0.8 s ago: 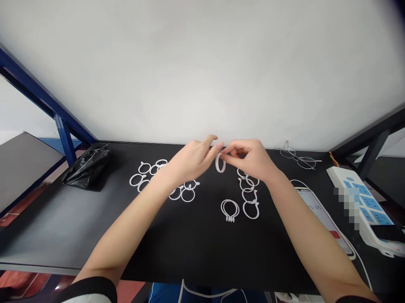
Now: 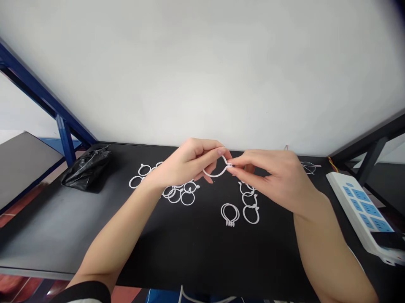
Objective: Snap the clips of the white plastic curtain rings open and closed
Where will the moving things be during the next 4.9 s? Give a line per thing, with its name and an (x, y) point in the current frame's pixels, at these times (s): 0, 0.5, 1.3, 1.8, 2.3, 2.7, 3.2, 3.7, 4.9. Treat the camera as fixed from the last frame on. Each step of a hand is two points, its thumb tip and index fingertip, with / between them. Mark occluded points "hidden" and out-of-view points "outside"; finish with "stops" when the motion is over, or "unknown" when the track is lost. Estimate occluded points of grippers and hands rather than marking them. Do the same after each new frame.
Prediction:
white plastic curtain ring: (215, 166) (221, 176) (221, 183) (225, 186) (224, 191) (223, 187) (221, 163) hidden hidden
white plastic curtain ring: (231, 212) (231, 212) (231, 212) (231, 212) (231, 212) (231, 212) (231, 212) (231, 212) (236, 203)
white plastic curtain ring: (228, 212) (228, 212) (228, 212) (228, 212) (228, 212) (228, 212) (228, 212) (228, 212) (233, 203)
left hand: (225, 148)/(229, 164) (244, 189)/(229, 174) (248, 194)/(234, 181) (261, 213)/(236, 183) (264, 221)/(235, 187) (262, 216)/(230, 185) (237, 174)/(215, 155) (217, 156)/(204, 173) (219, 159)/(207, 176)
right hand: (234, 170)/(231, 173) (243, 186)/(242, 183) (252, 197)/(246, 206) (259, 194)/(252, 210) (261, 194)/(253, 219) (249, 197)/(246, 205) (239, 172)/(238, 178) (200, 184)/(205, 189) (238, 197)/(234, 196)

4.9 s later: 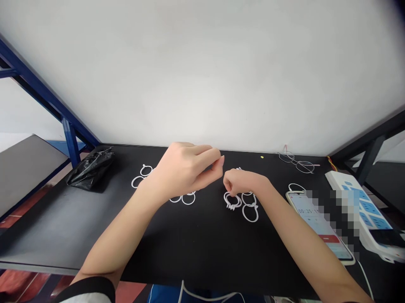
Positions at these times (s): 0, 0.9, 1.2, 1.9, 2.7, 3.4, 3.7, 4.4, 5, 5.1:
white plastic curtain ring: (234, 199) (230, 174) (222, 184) (218, 183) (235, 182) (236, 183) (234, 181) (216, 168) (212, 166) (211, 166)
white plastic curtain ring: (231, 199) (232, 174) (230, 173) (230, 186) (235, 187) hidden hidden (233, 187) stops
left hand: (215, 157)/(205, 173) (237, 187)/(218, 172) (220, 188)/(207, 188) (215, 184)/(203, 188) (219, 172)/(215, 172) (252, 210)/(242, 174) (255, 198)/(236, 177) (239, 172)/(227, 164) (232, 171)/(221, 164) (236, 174)/(222, 167)
right hand: (237, 195)/(233, 194) (230, 169)/(233, 172) (230, 167)/(233, 170) (228, 180)/(228, 181) (233, 180)/(234, 178) (217, 177)/(226, 172) unknown

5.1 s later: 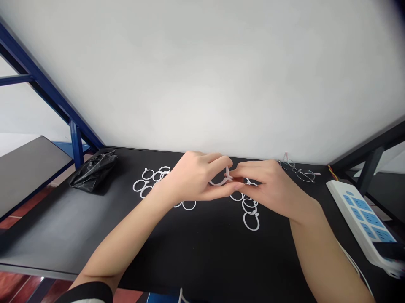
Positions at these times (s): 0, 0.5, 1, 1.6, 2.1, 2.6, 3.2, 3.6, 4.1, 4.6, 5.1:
white plastic curtain ring: (219, 175) (216, 176) (213, 178) (212, 178) (213, 177) (211, 175) (211, 173) (211, 174) (221, 169) (221, 189) (209, 187)
left hand: (240, 181)/(225, 174) (231, 171)/(220, 178) (221, 163)/(217, 181) (217, 158)/(220, 177) (217, 158)/(222, 177) (216, 157)/(218, 174) (216, 155)/(216, 175) (221, 161)/(213, 177) (223, 151)/(222, 141) (214, 222)/(217, 191) (207, 183)/(199, 176)
right hand: (230, 180)/(240, 192) (227, 185)/(232, 194) (226, 190)/(238, 202) (226, 188)/(232, 198) (226, 188)/(229, 196) (226, 184)/(227, 194) (224, 184)/(227, 196) (222, 185)/(228, 196) (232, 179)/(239, 191) (236, 194)/(247, 193) (220, 189)/(229, 194)

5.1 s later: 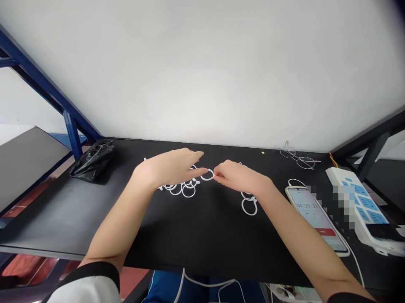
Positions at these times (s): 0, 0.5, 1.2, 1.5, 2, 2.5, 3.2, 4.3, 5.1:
white plastic curtain ring: (207, 174) (190, 175) hidden hidden hidden hidden hidden hidden hidden
white plastic curtain ring: (235, 180) (235, 180) (235, 180) (232, 182) (221, 168) (219, 145) (212, 140) hidden hidden
left hand: (204, 170)/(197, 163) (203, 166)/(196, 163) (215, 165)/(213, 159) (217, 164)/(215, 159) (219, 167)/(213, 162) (225, 156)/(221, 136) (223, 145)/(223, 140) (199, 150)/(203, 165) (191, 161)/(199, 173)
right hand: (218, 176)/(227, 181) (196, 180)/(203, 185) (238, 179)/(233, 175) (235, 177)/(231, 177) (226, 164)/(224, 163) (225, 142)/(229, 140) (226, 138)/(224, 144) (204, 176)/(211, 189) (203, 185)/(211, 203)

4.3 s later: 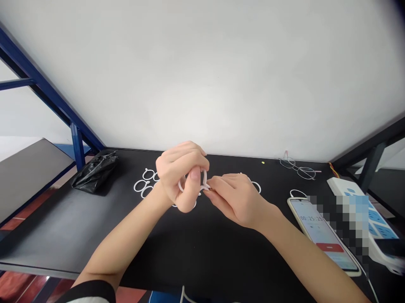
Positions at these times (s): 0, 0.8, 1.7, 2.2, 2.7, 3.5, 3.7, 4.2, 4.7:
white plastic curtain ring: (192, 181) (186, 190) (189, 178) hidden hidden hidden hidden hidden hidden
white plastic curtain ring: (242, 181) (242, 181) (242, 181) (242, 181) (244, 181) (223, 173) (236, 184) (224, 178) (218, 183)
left hand: (203, 167)/(206, 179) (195, 177)/(202, 187) (205, 143)/(197, 149) (213, 153)/(204, 162) (220, 161)/(208, 172) (245, 189)/(229, 156) (263, 226)/(249, 152) (253, 205)/(248, 167) (255, 212)/(233, 178)
right hand: (207, 190)/(214, 202) (206, 200)/(214, 218) (200, 180)/(202, 186) (199, 183)/(201, 184) (245, 174)/(243, 173) (228, 169)/(232, 164) (249, 181)/(267, 180) (252, 185)/(261, 181) (247, 187)/(241, 190)

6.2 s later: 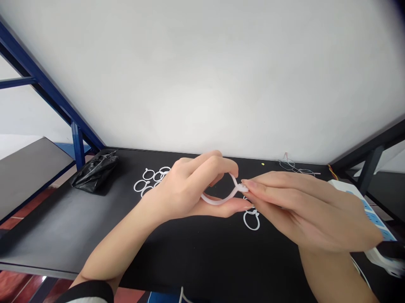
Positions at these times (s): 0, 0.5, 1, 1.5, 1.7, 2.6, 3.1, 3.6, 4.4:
white plastic curtain ring: (219, 187) (218, 188) (215, 176) (208, 164) (193, 181) hidden hidden hidden hidden
white plastic curtain ring: (252, 189) (252, 189) (252, 189) (252, 189) (252, 189) (252, 189) (252, 187) (233, 166) (222, 180)
left hand: (256, 208)/(234, 182) (252, 205)/(235, 182) (242, 187)/(226, 172) (217, 156)/(206, 145) (209, 148)/(203, 145) (222, 164)/(218, 167) (227, 168)/(222, 171) (244, 197)/(238, 153) (242, 195)/(233, 185)
right hand: (245, 196)/(236, 195) (247, 191)/(239, 198) (239, 180)/(232, 185) (217, 172)/(214, 173) (201, 182)/(201, 186) (241, 174)/(243, 179) (248, 184)/(249, 184) (239, 172)/(239, 169) (244, 191)/(241, 192)

